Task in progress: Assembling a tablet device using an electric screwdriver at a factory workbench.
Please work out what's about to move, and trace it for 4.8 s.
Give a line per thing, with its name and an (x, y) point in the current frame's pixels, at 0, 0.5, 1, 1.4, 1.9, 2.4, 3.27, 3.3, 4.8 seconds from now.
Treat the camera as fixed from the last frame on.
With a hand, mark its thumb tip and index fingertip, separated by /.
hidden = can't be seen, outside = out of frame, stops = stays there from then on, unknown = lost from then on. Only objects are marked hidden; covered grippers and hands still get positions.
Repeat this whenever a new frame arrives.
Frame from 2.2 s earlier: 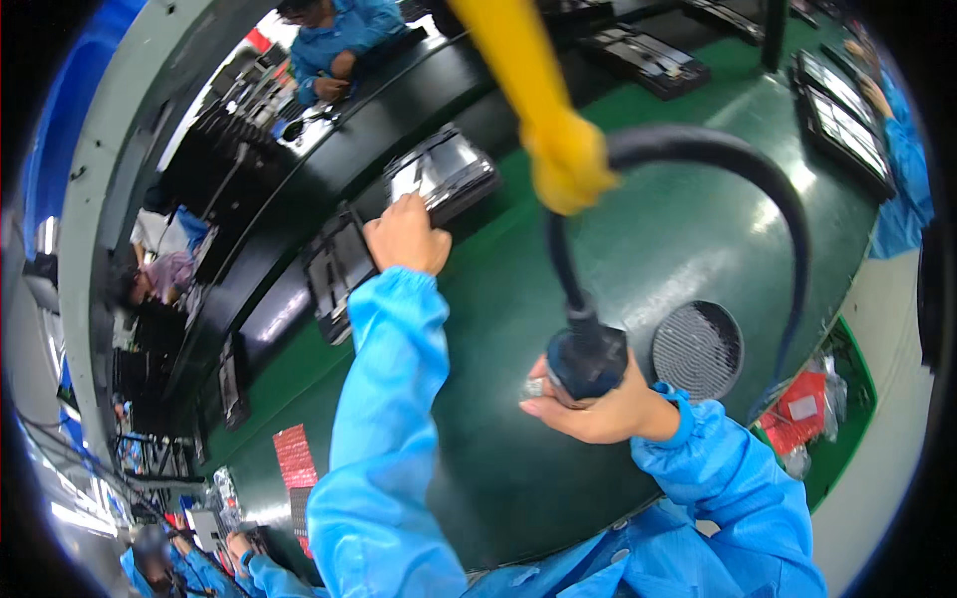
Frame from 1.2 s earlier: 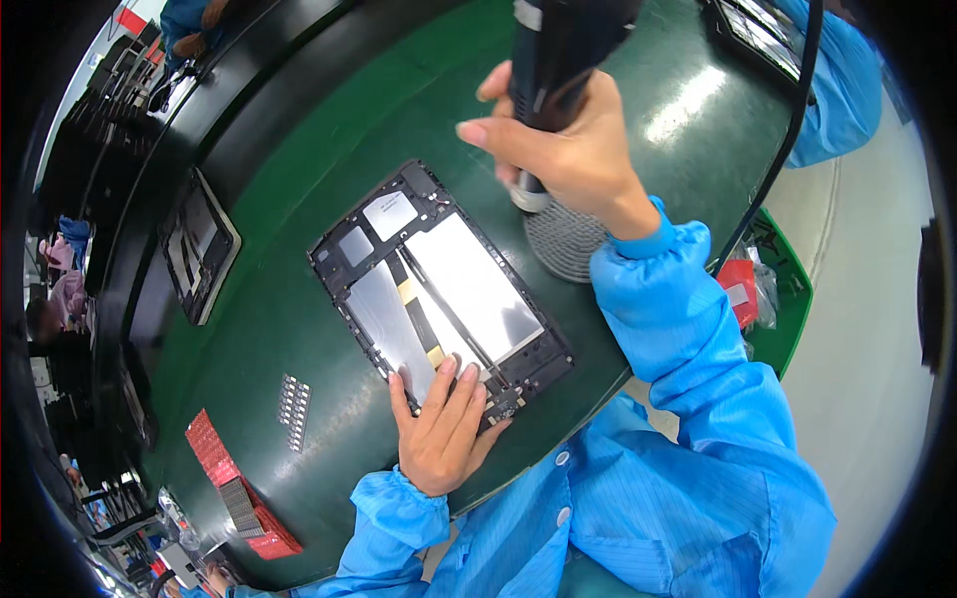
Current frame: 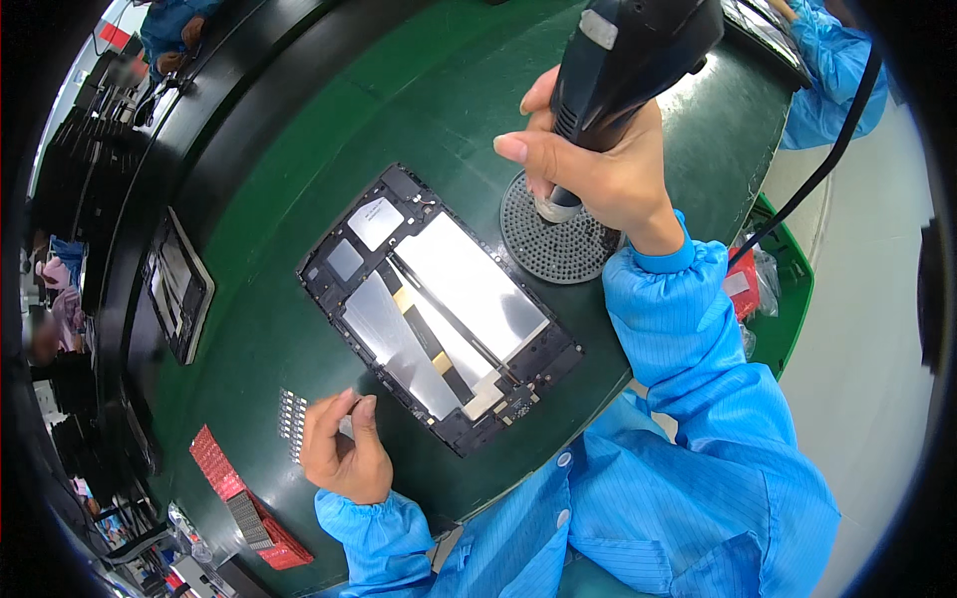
black electric screwdriver: (616, 82) (605, 105) (243, 248) (248, 255) (244, 266) (274, 272) (309, 268) (312, 268) (651, 66)
left hand: (361, 404)/(353, 394) (358, 370)/(357, 360) (363, 329)/(358, 327) (361, 327)/(359, 327) (359, 325)/(360, 325) (309, 445)/(287, 438) (307, 416)/(282, 407) (307, 417)/(285, 406) (337, 370)/(328, 369)
right hand: (502, 146)/(525, 107) (487, 172)/(497, 95) (241, 363)/(216, 309) (245, 349)/(225, 312) (257, 374)/(232, 343) (266, 354)/(246, 309) (287, 300)/(258, 265) (288, 299)/(259, 265) (529, 131)/(548, 85)

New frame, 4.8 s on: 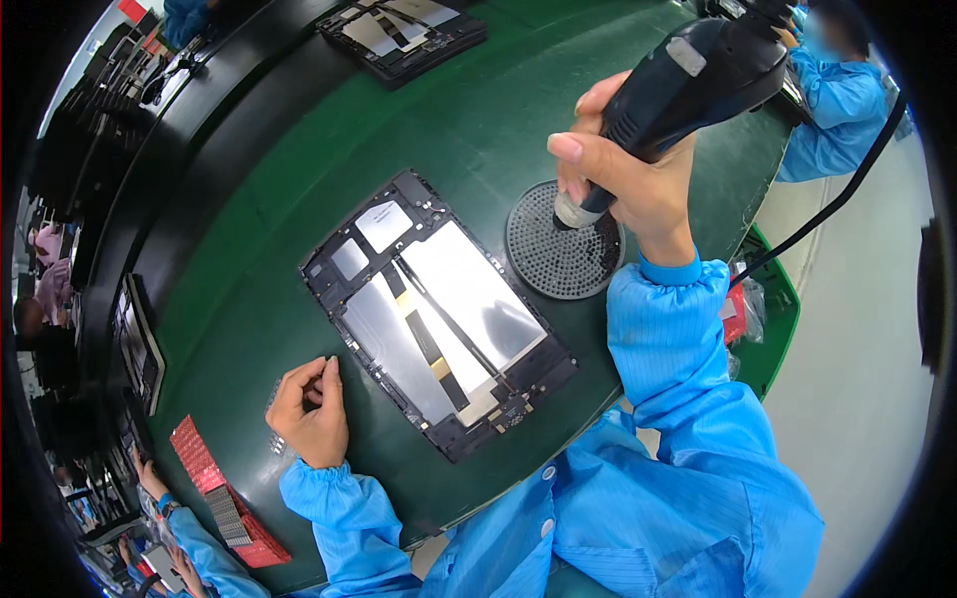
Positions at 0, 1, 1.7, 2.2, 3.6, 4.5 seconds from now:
black electric screwdriver: (673, 97) (632, 95) (272, 194) (264, 207) (570, 220) (561, 240)
open tablet chassis: (437, 311) (437, 311) (437, 311) (437, 311) (233, 258) (168, 264)
open tablet chassis: (401, 30) (401, 30) (401, 30) (401, 30) (401, 30) (255, 92)
left hand: (332, 365)/(323, 363) (361, 382)/(353, 379) (306, 375)/(297, 372) (283, 380)/(277, 376) (297, 321)/(267, 294) (283, 156)/(276, 130)
right hand: (555, 145)/(576, 105) (524, 152)/(547, 124) (254, 311)/(239, 263) (255, 318)/(242, 272) (438, 299)/(457, 232) (469, 311)/(483, 253)

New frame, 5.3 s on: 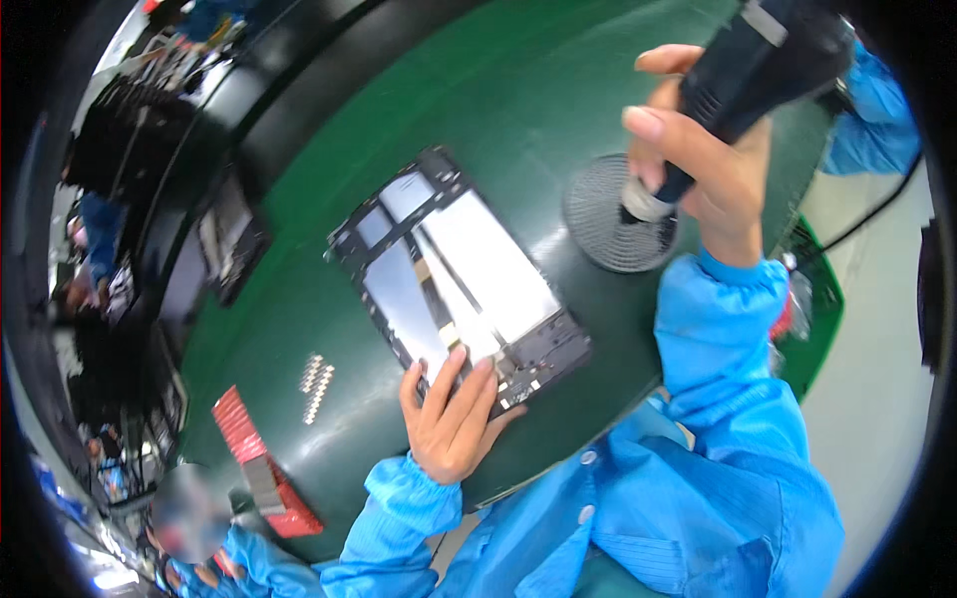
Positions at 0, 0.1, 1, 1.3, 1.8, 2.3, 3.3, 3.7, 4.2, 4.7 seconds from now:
black electric screwdriver: (736, 82) (755, 92) (704, 99) (751, 122) (500, 127) (297, 185) (303, 195) (310, 197) (748, 92) (687, 92)
left hand: (500, 406)/(488, 375) (517, 417)/(498, 383) (416, 358)/(412, 348) (404, 345)/(394, 337) (396, 288)/(393, 287) (401, 283)/(394, 284) (352, 312)/(355, 309) (326, 389)/(306, 379) (345, 379)/(330, 373) (353, 368)/(345, 377)
right hand: (638, 115)/(643, 69) (652, 116)/(660, 80) (601, 145)/(621, 108) (643, 139)/(662, 99) (397, 239)/(394, 147) (284, 283)/(271, 241) (295, 299)/(279, 270) (294, 300)/(270, 244) (640, 130)/(646, 55) (576, 150)/(600, 115)

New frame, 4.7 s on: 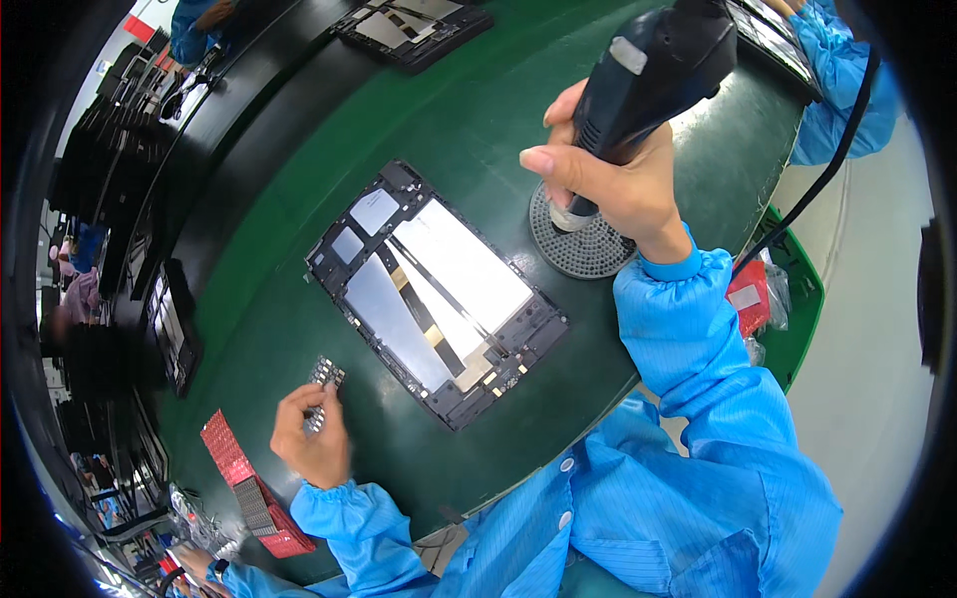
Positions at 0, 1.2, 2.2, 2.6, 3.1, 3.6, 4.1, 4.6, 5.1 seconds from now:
black electric screwdriver: (636, 90) (244, 201) (228, 233) (230, 229) (301, 213) (520, 144) (588, 178) (584, 176) (627, 149)
open tablet chassis: (435, 293) (435, 293) (435, 293) (435, 293) (435, 293) (430, 279) (336, 261) (237, 240) (81, 226)
left hand: (330, 390)/(321, 399) (326, 367)/(318, 362) (326, 372)/(314, 366) (320, 373)/(317, 358) (341, 374)/(328, 360) (504, 382)/(490, 355) (405, 353)/(380, 327) (276, 295)/(260, 283) (256, 342)/(74, 214)
right hand: (527, 157)/(550, 121) (242, 295)/(229, 251) (241, 312)/(235, 284) (245, 309)/(228, 273) (271, 300)/(259, 257) (412, 231)/(422, 170) (468, 253)/(480, 195) (484, 253)/(497, 195) (526, 224)/(538, 165)

